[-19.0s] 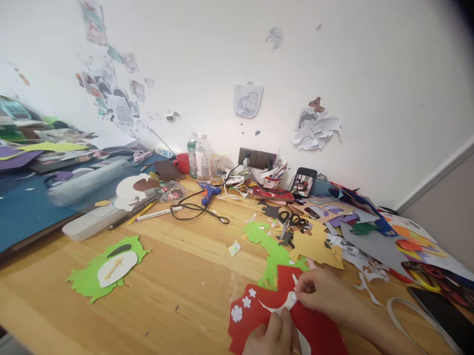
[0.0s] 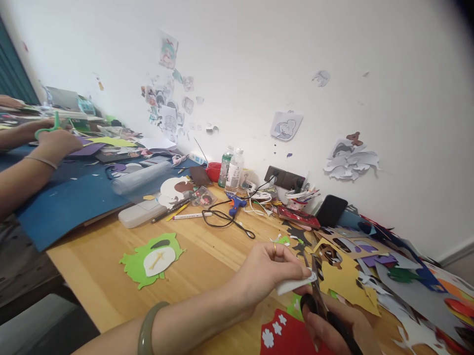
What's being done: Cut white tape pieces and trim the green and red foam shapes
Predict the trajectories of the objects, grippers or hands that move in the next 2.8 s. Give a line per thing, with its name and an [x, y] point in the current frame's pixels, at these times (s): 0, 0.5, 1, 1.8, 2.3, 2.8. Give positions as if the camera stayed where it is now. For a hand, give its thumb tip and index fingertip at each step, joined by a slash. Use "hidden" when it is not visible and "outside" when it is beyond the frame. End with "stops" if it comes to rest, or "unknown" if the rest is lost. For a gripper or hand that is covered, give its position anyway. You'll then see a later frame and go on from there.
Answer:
black-handled scissors: hidden hidden hidden [352, 303] [330, 299] [317, 302]
curved white foam piece: [295, 284] [295, 285] [296, 282] [295, 270] [289, 258] [288, 256]
left hand: [317, 273]/[305, 275] [315, 271]/[305, 276] [317, 276]/[308, 277] [325, 293]/[324, 282] [313, 275]/[314, 275] [313, 270]/[309, 274]

